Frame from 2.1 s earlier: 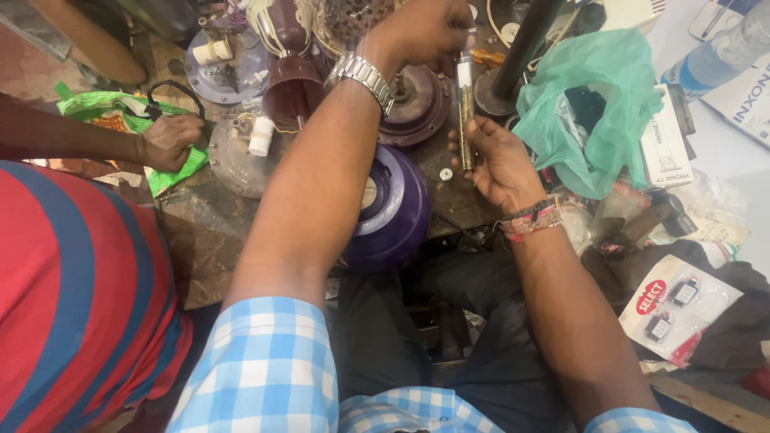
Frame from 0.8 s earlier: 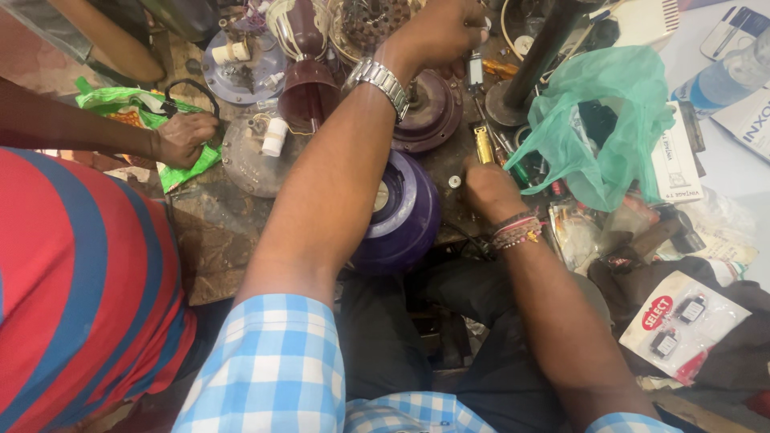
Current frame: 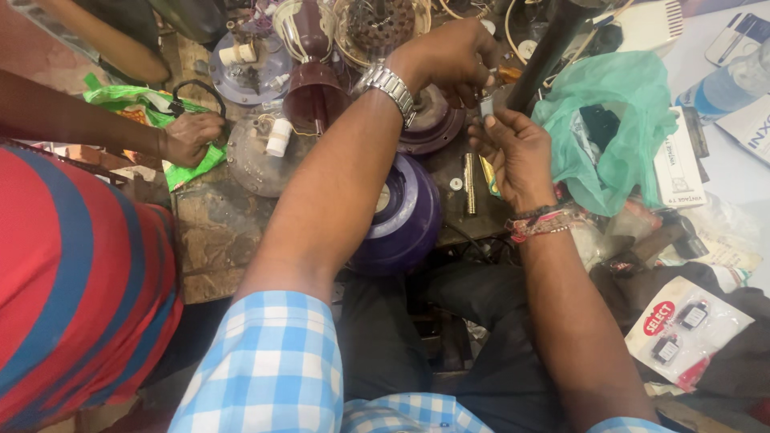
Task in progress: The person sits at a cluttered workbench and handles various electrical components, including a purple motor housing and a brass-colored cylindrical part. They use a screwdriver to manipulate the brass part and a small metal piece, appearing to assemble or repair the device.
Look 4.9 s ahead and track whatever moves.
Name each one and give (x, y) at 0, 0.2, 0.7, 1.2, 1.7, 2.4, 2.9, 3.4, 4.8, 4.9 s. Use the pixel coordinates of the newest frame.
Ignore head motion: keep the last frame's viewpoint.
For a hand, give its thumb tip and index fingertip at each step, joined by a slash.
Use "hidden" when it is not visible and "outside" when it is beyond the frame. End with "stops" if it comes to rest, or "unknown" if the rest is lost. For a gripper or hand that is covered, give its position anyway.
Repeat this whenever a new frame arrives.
small motor insert with T-shaped metal head: (486, 102) (488, 103) (488, 104) (490, 106) (490, 106) (483, 88) (477, 79) (477, 80) (490, 102) (490, 102)
left hand: (486, 82)/(494, 73) (487, 82)/(492, 73) (487, 85)/(493, 76) (490, 87)/(498, 76) (490, 87)/(497, 78) (482, 66)/(488, 56) (477, 65)/(476, 74) (473, 60)/(473, 69) (491, 70)/(488, 78) (487, 67)/(489, 78)

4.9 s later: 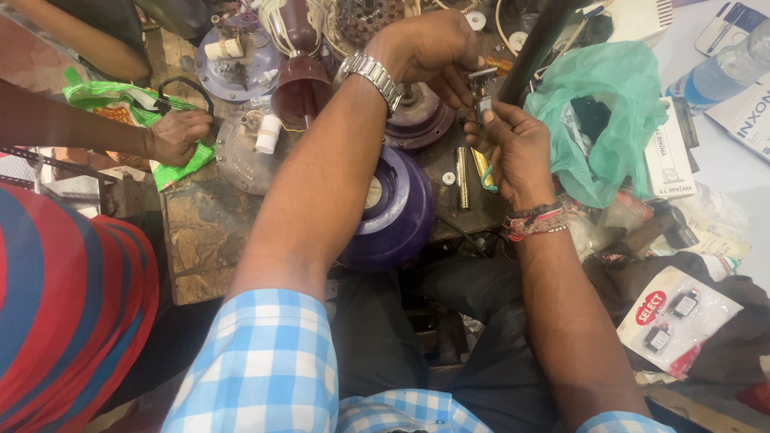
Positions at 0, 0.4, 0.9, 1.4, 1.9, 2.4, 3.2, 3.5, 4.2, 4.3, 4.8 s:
left hand: (480, 60)/(481, 71) (481, 62)/(481, 71) (483, 59)/(480, 68) (466, 65)/(487, 68) (464, 64)/(478, 68) (477, 58)/(487, 70) (478, 67)/(479, 74) (474, 69)/(479, 75) (472, 69)/(476, 71) (470, 72)/(475, 70) (472, 75)/(471, 70)

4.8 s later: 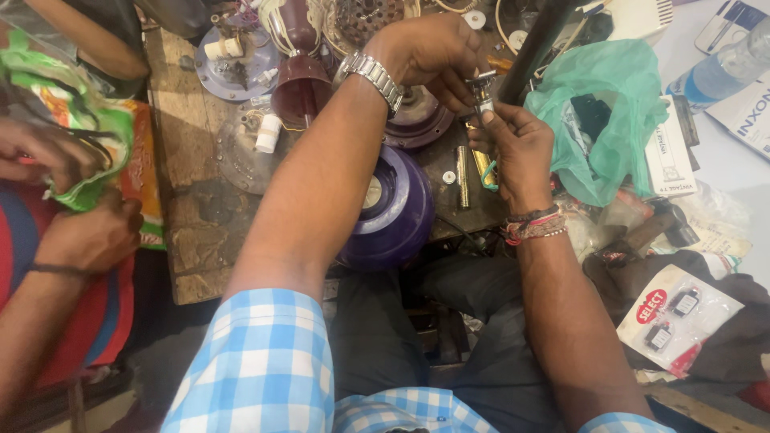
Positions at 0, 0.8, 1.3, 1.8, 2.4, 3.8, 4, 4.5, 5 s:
brass cylindrical tube: (462, 177) (462, 177) (462, 177) (462, 177) (462, 177) (462, 177) (462, 177) (460, 175) (481, 146)
small motor insert with T-shaped metal head: (485, 96) (493, 96) (492, 94) (479, 97) (493, 94) (497, 91) (491, 61) (479, 68) (471, 57)
left hand: (473, 73)/(473, 67) (477, 96)/(501, 80) (485, 80)/(501, 73) (486, 91)/(500, 85) (489, 80)/(501, 77) (478, 107)/(515, 63) (481, 79)/(486, 77) (480, 57)/(475, 54) (473, 41)/(467, 46)
right hand: (487, 113)/(484, 106) (492, 112)/(492, 95) (488, 112)/(490, 98) (491, 116)/(516, 70) (503, 107)/(523, 73) (505, 98)/(539, 65) (505, 103)/(530, 86) (467, 178)/(475, 155) (477, 163)/(493, 133)

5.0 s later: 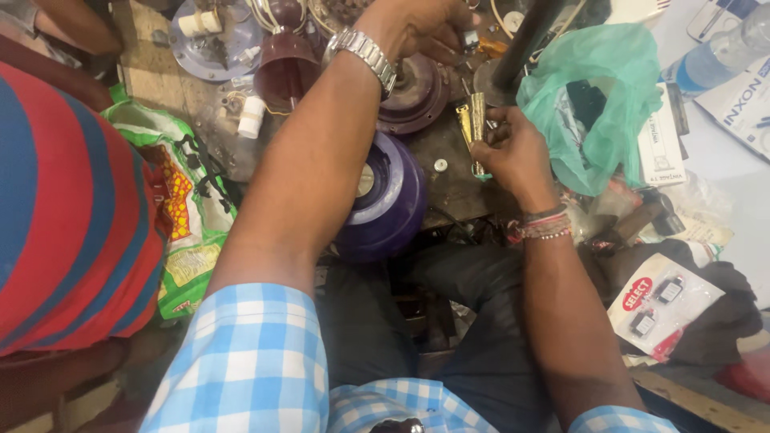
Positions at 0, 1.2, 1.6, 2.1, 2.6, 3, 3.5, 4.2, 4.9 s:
brass cylindrical tube: (479, 130) (490, 87) (486, 93) (481, 97) stops
small motor insert with T-shaped metal head: (470, 37) (478, 39) (482, 38) (481, 39) (477, 44) (481, 38) (486, 35) (479, 38) (477, 41)
left hand: (473, 20)/(467, 26) (484, 20)/(486, 26) (483, 32)/(490, 25) (487, 32)/(495, 30) (482, 24)/(489, 16) (482, 37)/(492, 30) (487, 39)/(497, 23) (477, 42)/(486, 35) (478, 38)/(482, 21)
right hand: (474, 149)/(490, 117) (491, 103)/(497, 80) (485, 104)/(480, 95) (479, 105)/(475, 101) (474, 108)/(480, 99) (486, 103)/(477, 102) (501, 99)/(472, 108) (502, 92)/(470, 111) (495, 93)/(479, 107)

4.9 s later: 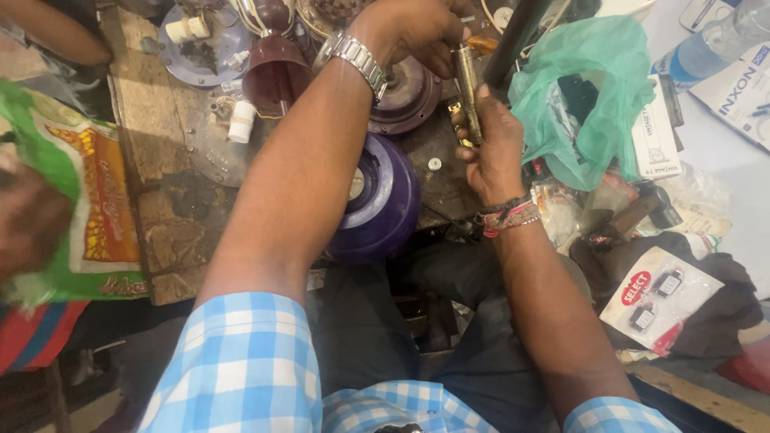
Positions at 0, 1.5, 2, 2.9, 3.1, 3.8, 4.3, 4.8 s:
brass cylindrical tube: (468, 96) (465, 96) (457, 112) (451, 121) (451, 120) (456, 151) (449, 146) (451, 157)
small motor insert with T-shaped metal head: (464, 36) (463, 36) (462, 59) (451, 73) (453, 73) (448, 102) (445, 121) (444, 129)
left hand: (465, 32)/(469, 15) (468, 38)/(480, 24) (463, 64)/(465, 63) (443, 77)/(460, 65) (448, 78)/(456, 71) (443, 62)/(449, 65) (461, 50)/(459, 42) unknown
right hand: (484, 88)/(469, 103) (485, 92)/(464, 100) (448, 119)/(460, 111) (444, 131)/(461, 120) (445, 129)/(460, 114) (449, 155)/(466, 145) (451, 155)/(465, 148) (475, 214)/(484, 209)

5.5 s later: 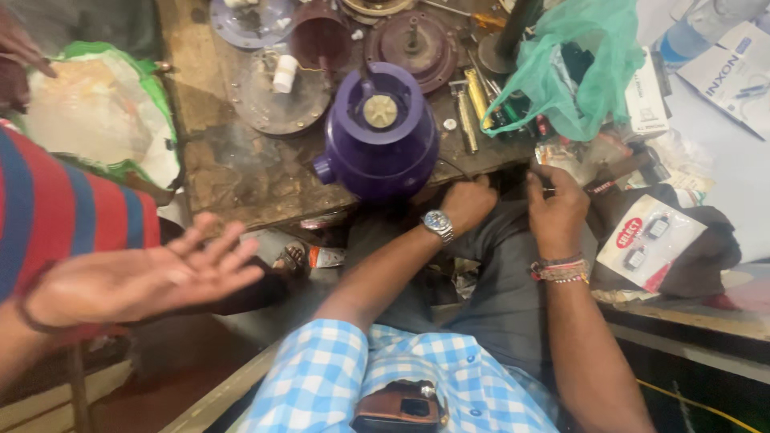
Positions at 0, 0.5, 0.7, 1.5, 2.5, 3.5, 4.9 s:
purple mixer motor housing: (381, 132) (381, 132) (381, 132) (381, 132) (381, 132) (313, 193) (368, 175)
black power cord: (511, 184) (524, 194) (543, 200) (554, 275) (393, 336) (348, 66) (332, 110)
left hand: (486, 201)/(484, 200) (512, 193)/(512, 183) (525, 210)/(523, 203) (533, 274)/(528, 264) (440, 250)/(440, 250) (331, 232)/(253, 174) (307, 195)/(329, 169)
right hand: (529, 177)/(538, 169) (525, 204)/(534, 197) (536, 213)/(548, 203) (565, 307)/(569, 302) outside/(588, 383) (381, 108)/(380, 86) (404, 177)/(426, 124)

